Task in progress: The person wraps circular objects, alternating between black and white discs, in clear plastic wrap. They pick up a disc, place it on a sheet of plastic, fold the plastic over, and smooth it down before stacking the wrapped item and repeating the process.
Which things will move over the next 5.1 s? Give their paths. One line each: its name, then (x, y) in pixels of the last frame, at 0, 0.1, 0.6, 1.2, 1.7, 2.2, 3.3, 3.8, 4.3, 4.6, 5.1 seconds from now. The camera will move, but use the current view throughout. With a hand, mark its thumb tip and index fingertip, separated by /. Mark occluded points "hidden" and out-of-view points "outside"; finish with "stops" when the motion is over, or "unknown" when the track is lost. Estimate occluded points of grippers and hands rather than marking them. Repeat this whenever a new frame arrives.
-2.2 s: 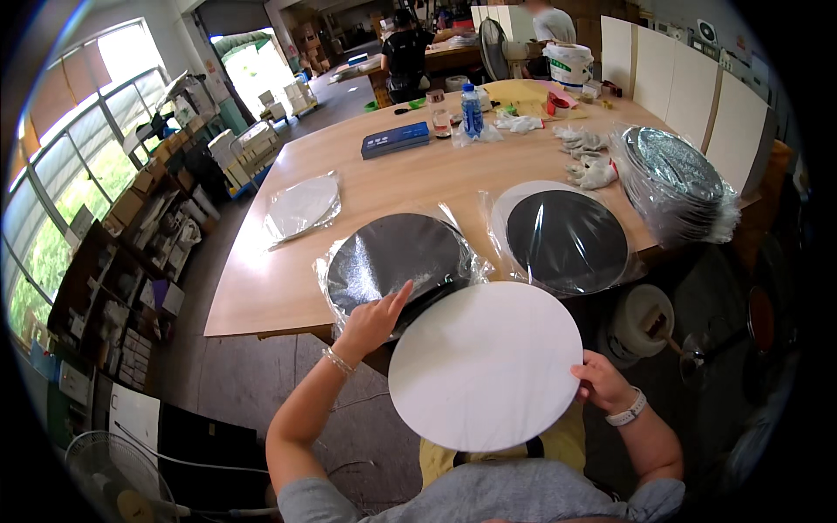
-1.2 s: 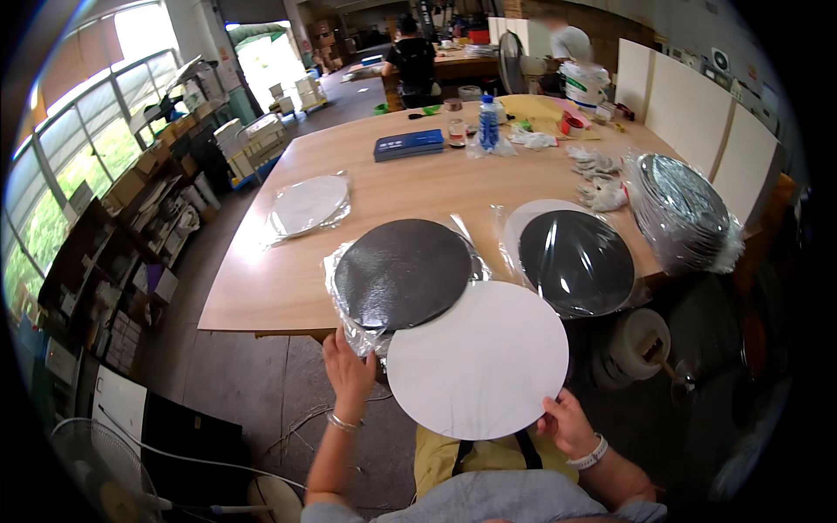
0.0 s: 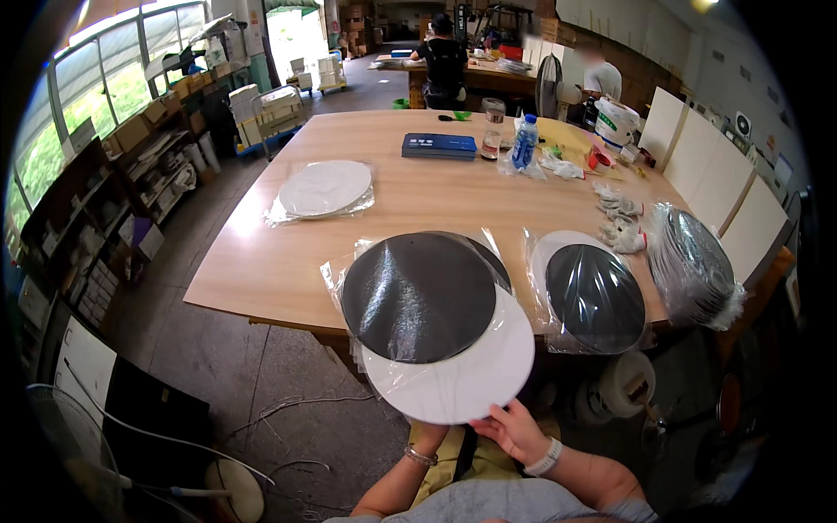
white disc: (447, 356) (431, 331) hidden hidden hidden hidden hidden hidden hidden hidden hidden
black disc in clear plastic bag: (418, 297) (417, 298) (418, 313) (430, 311) (419, 313) (417, 311) (597, 287) (600, 296) (618, 278) (697, 224) (706, 252)
black disc in clear plastic bag: (594, 297) (594, 297) (594, 297) (594, 297) (594, 297) (594, 297) hidden hidden (610, 286) (692, 230) (699, 256)
left hand: (445, 400)/(445, 394) (444, 395)/(449, 392) (436, 445)/(434, 426) (368, 420)/(358, 413) (350, 388)/(349, 396) (333, 349)/(333, 334) (543, 285)/(537, 273) (543, 293)/(528, 268) (549, 336)/(566, 315) (621, 265)/(645, 245) (685, 281)/(687, 268)
right hand: (490, 406)/(482, 397) (469, 387)/(459, 375) (506, 369)/(497, 370) (523, 348)/(521, 336) (507, 331)/(511, 334) (490, 293)/(486, 289) (640, 341)/(616, 342) (628, 325)/(625, 328) (647, 298)/(646, 291) (725, 233)/(720, 230) (725, 280)/(723, 283)

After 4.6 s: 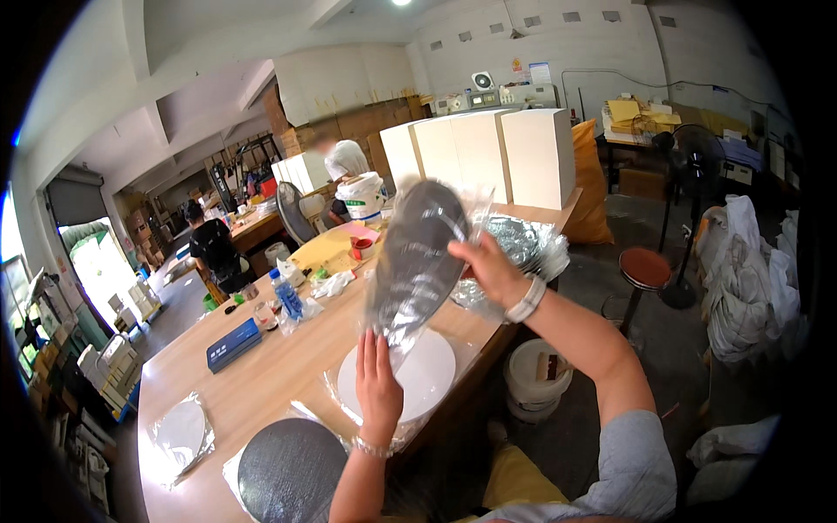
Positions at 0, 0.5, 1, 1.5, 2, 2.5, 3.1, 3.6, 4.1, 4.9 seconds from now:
black disc in clear plastic bag: (418, 265) (482, 241) stops
black disc in clear plastic bag: (422, 271) (483, 247) hidden hidden hidden hidden hidden hidden hidden hidden
left hand: (379, 366)/(380, 336) (479, 288)/(475, 274) (416, 402)/(409, 389) (407, 401)/(402, 400) (422, 416)/(410, 390) (431, 427)/(410, 391) (403, 417)/(404, 399) (408, 422)/(405, 403) (414, 414)/(413, 407) (424, 412)/(422, 402)
right hand: (450, 243)/(451, 239) (525, 236)/(526, 238) (521, 276)/(521, 273) (421, 398)/(419, 396) (440, 394)/(441, 388) (495, 377)/(493, 369) (429, 433)/(427, 427) (437, 455)/(433, 451) (456, 402)/(451, 395) (454, 400)/(449, 387)

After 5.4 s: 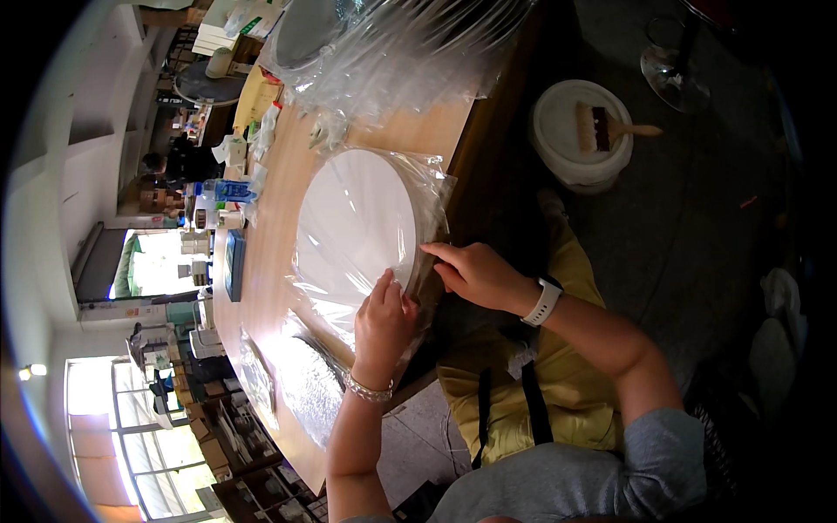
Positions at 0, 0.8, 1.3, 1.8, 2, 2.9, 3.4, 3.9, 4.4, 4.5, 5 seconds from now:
white disc: (356, 243) (347, 247) (338, 254) (380, 404) (198, 78) outside stops
clear plastic bag of white discs: (365, 250) (338, 280) (353, 270) (341, 266) (354, 267) stops
clear plastic bag of black discs: (314, 388) (314, 388) (314, 388) (314, 388) (314, 388) (314, 388) (326, 396) (323, 398) (324, 398) stops
black disc: (314, 388) (314, 388) (314, 388) (314, 388) (314, 388) (314, 388) (314, 388) (314, 388) (314, 388) (314, 388) (329, 396)
left hand: (401, 296)/(396, 284) (426, 326)/(411, 308) (435, 286)/(422, 264) (446, 278)/(428, 252) (457, 292)/(442, 262) (364, 415)/(355, 412) (369, 419)/(364, 418) (369, 436)/(349, 431) (370, 450)/(362, 448) (371, 450)/(362, 445) (373, 458)/(352, 454)
right hand: (440, 268)/(423, 246) (394, 246)/(395, 244) (390, 238)/(387, 239) (604, 399)/(582, 382) (698, 38)/(665, 5) (352, 393)/(344, 388) (359, 389)/(347, 391) (359, 398)/(343, 390) (365, 413)/(346, 410) stops

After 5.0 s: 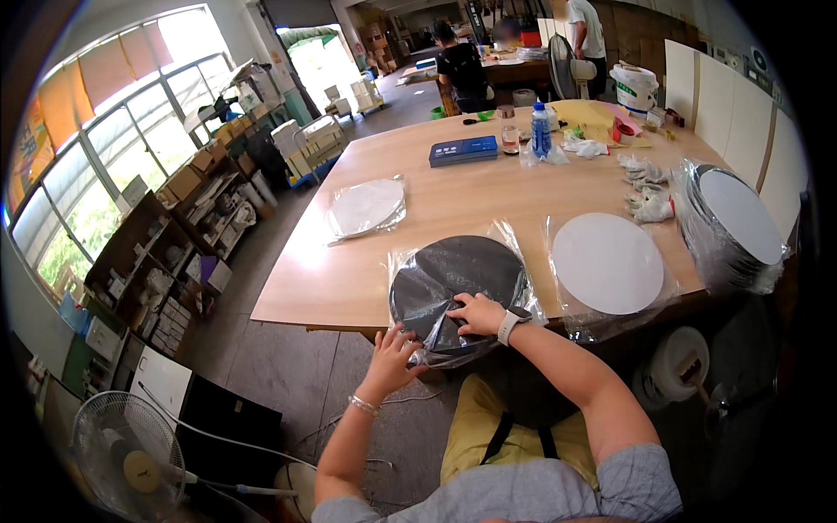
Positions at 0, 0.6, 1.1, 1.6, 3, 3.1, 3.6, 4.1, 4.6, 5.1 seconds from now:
clear plastic bag of black discs: (456, 295) (453, 298) (455, 299) (456, 296) (472, 292) stops
left hand: (420, 366)/(416, 345) (416, 373)/(420, 363) (406, 393)/(407, 388) (474, 359)/(481, 322) (459, 341)/(472, 335) (471, 345)/(484, 332) (480, 339)/(480, 325) (476, 341)/(476, 327) (477, 348)/(484, 327) (474, 341)/(484, 324)
right hand: (459, 334)/(447, 315) (458, 338)/(444, 322) (460, 326)/(449, 312) (537, 331)/(529, 321) (515, 337)/(514, 312) (514, 334)/(514, 303) (517, 329)/(516, 303) (514, 342)/(512, 332) stops

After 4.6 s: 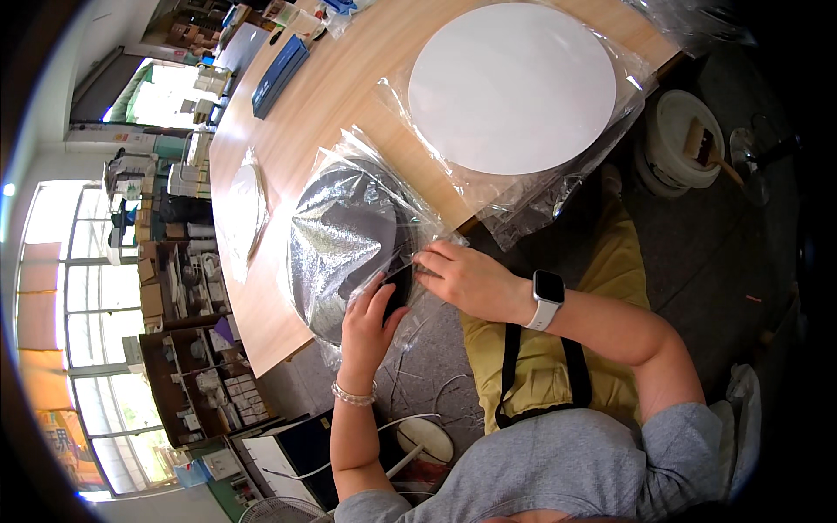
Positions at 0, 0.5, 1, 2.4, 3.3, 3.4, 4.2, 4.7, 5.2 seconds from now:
left hand: (405, 309)/(393, 285) (395, 306)/(390, 283) (398, 313)/(389, 286) (391, 312)/(391, 291) (394, 314)/(389, 292) (400, 317)/(390, 294) (399, 316)/(388, 294) (384, 314)/(392, 293) (399, 320)/(388, 296)

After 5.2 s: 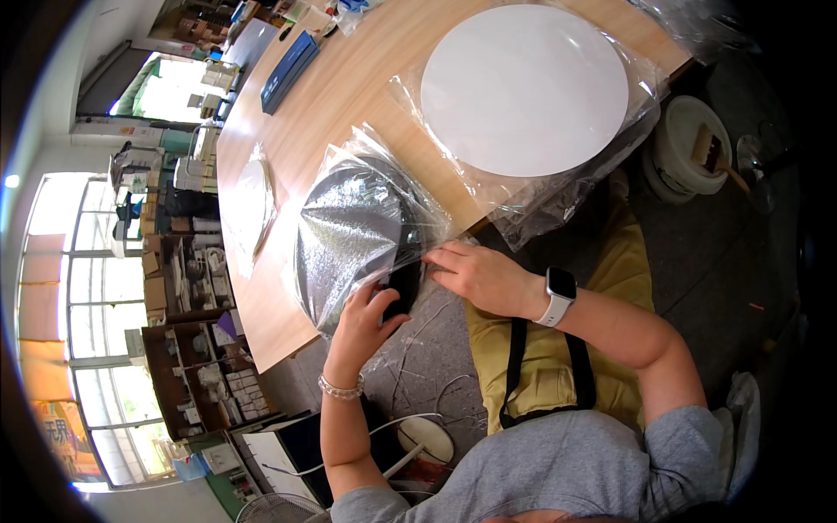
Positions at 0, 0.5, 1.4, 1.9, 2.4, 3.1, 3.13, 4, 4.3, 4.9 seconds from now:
clear plastic bag of black discs: (358, 248) (359, 248) (358, 247) (355, 252) (345, 252) (344, 252) (347, 247) (334, 261) stops
black disc: (349, 251) (350, 251) (349, 250) (341, 254) (331, 261) (335, 265) (337, 268) (722, 209) (666, 272) (672, 219)
left hand: (407, 318)/(395, 294) (401, 317)/(396, 295) (393, 310)/(391, 298) (381, 305)/(378, 301) (374, 300)/(371, 296) (430, 311)/(418, 287) (432, 312)/(424, 288) (561, 187)/(551, 156) (540, 177)/(536, 161) (536, 178)/(532, 165)
right hand: (450, 282)/(437, 272) (452, 283)/(440, 273) (450, 282)/(439, 272) (436, 297)/(413, 283) (412, 286)/(396, 269) (384, 271)/(384, 252) (390, 280)/(390, 259) (796, 304)/(796, 249) (763, 292)/(753, 256) (755, 288)/(754, 257)

